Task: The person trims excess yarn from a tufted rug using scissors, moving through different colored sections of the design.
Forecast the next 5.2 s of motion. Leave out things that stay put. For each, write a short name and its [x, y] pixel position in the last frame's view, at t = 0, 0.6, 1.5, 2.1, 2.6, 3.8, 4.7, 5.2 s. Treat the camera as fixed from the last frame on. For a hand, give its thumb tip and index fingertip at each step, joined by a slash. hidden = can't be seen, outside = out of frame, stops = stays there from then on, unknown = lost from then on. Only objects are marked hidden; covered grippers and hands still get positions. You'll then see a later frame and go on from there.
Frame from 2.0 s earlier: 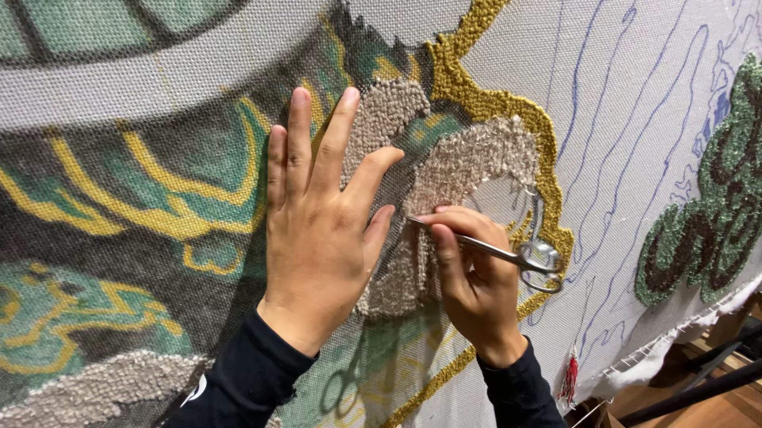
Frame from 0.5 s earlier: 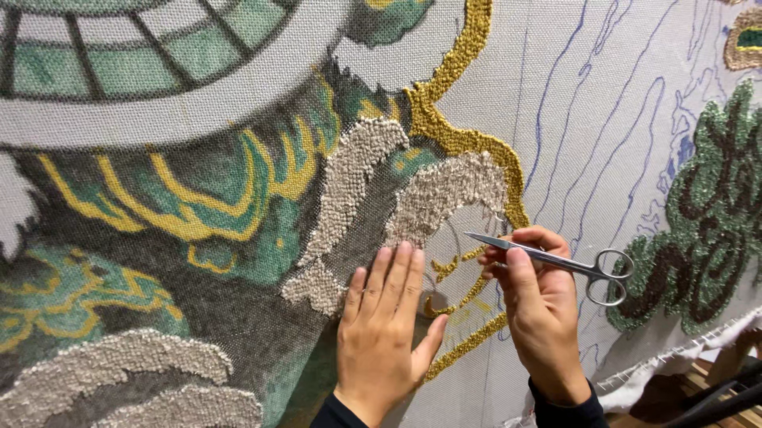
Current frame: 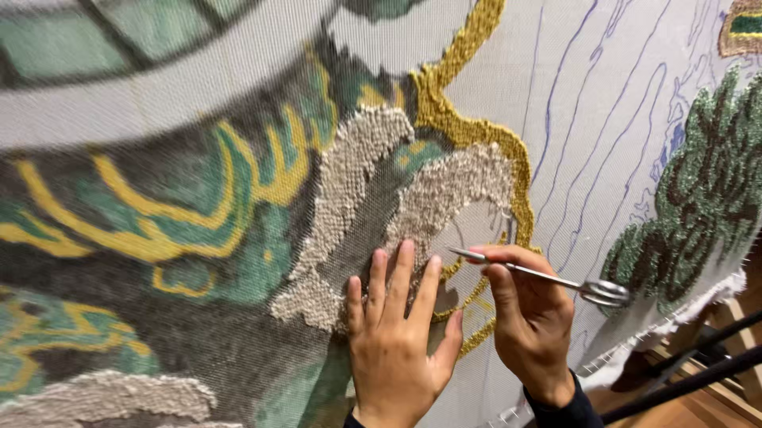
small silver scissors: [548, 277] [514, 269] [514, 264] [508, 268] [535, 279] [490, 265] [485, 256] [467, 256]
left hand: [456, 318]/[432, 262] [453, 306]/[423, 253] [457, 316]/[422, 257] [458, 326]/[423, 257] [457, 314]/[427, 262] [423, 312]/[377, 242] [423, 314]/[384, 245] [422, 316]/[377, 244]
right hand: [494, 275]/[493, 254] [460, 263]/[464, 245] [467, 260]/[468, 247] [461, 261]/[459, 246] [485, 266]/[488, 250] [431, 250]/[433, 236] [433, 247]/[435, 235] [413, 242]/[413, 232]

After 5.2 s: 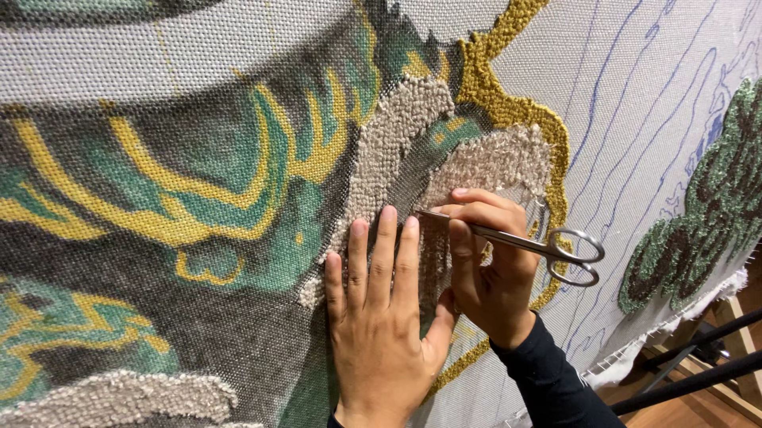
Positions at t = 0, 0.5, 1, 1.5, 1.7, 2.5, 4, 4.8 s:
small silver scissors: [518, 241] [537, 240] [528, 239] [556, 237] [557, 240] [541, 242] [550, 238] [531, 239]
left hand: [450, 304]/[406, 225] [447, 297]/[413, 227] [450, 296]/[414, 226] [455, 294]/[427, 225] [455, 296]/[432, 227] [453, 293]/[415, 230] [454, 295]/[423, 224] [454, 305]/[419, 223]
right hand: [453, 224]/[453, 213] [478, 230]/[477, 216] [464, 225]/[460, 214] [503, 226]/[500, 218] [501, 228]/[501, 216] [485, 235]/[483, 217] [489, 229]/[488, 215] [464, 223]/[464, 214]

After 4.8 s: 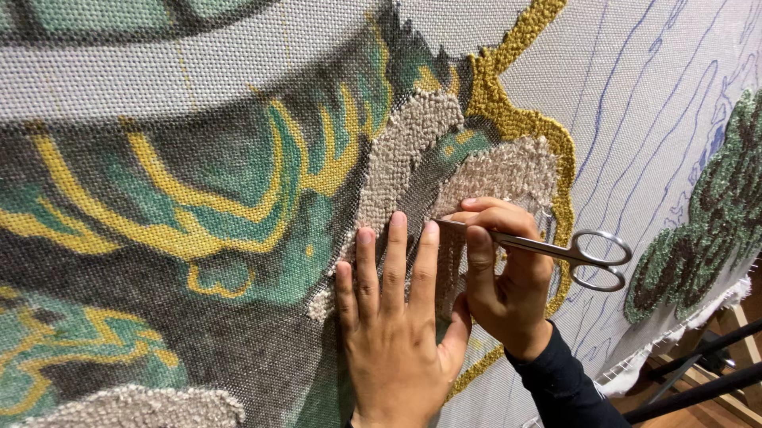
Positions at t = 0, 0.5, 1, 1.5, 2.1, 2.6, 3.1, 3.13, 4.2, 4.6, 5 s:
small silver scissors: [537, 246] [546, 253] [528, 250] [540, 255] [533, 252] [552, 259] [527, 251] [526, 251] [529, 254] [533, 252] [530, 247]
right hand: [470, 231]/[470, 221] [479, 238]/[482, 223] [464, 231]/[461, 220] [473, 234]/[478, 222] [467, 232]/[466, 222] [488, 242]/[493, 226] [461, 231]/[461, 223] [459, 230]/[460, 221] [463, 233]/[465, 226] [461, 230]/[462, 221] [462, 226]/[458, 219]

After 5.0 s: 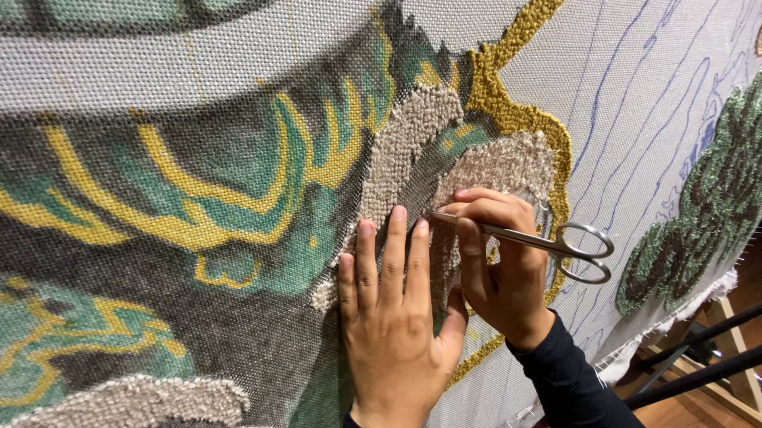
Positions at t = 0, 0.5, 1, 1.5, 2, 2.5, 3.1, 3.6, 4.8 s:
small silver scissors: [526, 239] [529, 249] [547, 260] [528, 251] [544, 258] [522, 251] [545, 256] [509, 239] [516, 244]
right hand: [460, 220]/[457, 212] [464, 228]/[463, 220] [482, 239]/[486, 230] [463, 230]/[465, 223] [482, 234]/[487, 224] [458, 225]/[456, 220] [479, 236]/[482, 227] [447, 221]/[448, 216] [453, 222]/[448, 219]

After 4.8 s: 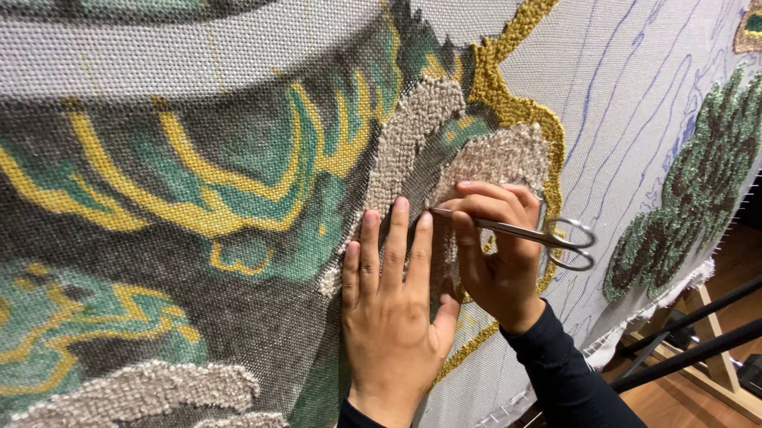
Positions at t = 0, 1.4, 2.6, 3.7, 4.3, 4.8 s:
small silver scissors: [519, 232] [544, 235] [538, 234] [547, 239] [539, 241] [511, 235]
right hand: [458, 211]/[452, 209] [480, 220]/[478, 209] [473, 216]/[467, 208] [484, 219]/[480, 211] [473, 218]/[467, 211] [450, 214]/[449, 210]

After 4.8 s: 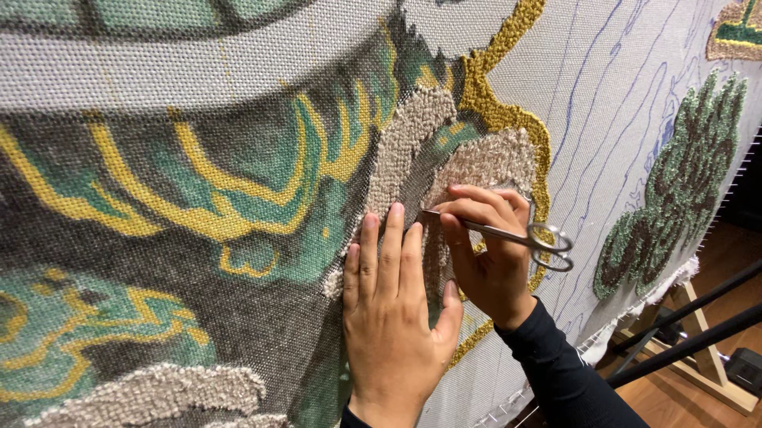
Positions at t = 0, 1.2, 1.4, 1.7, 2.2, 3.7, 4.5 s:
small silver scissors: [504, 234] [513, 240] [527, 241] [529, 236] [510, 226] [585, 253] [570, 244]
left hand: [450, 288]/[412, 226] [450, 289]/[408, 225] [449, 286]/[407, 225] [452, 289]/[409, 226] [451, 291]/[413, 227] [498, 357]/[443, 384] [502, 313]/[454, 318]
right hand: [445, 215]/[444, 212] [452, 219]/[451, 215] [471, 221]/[463, 215] [468, 215]/[463, 210] [449, 209]/[448, 206] [551, 252]/[538, 240] [534, 271]/[532, 242]

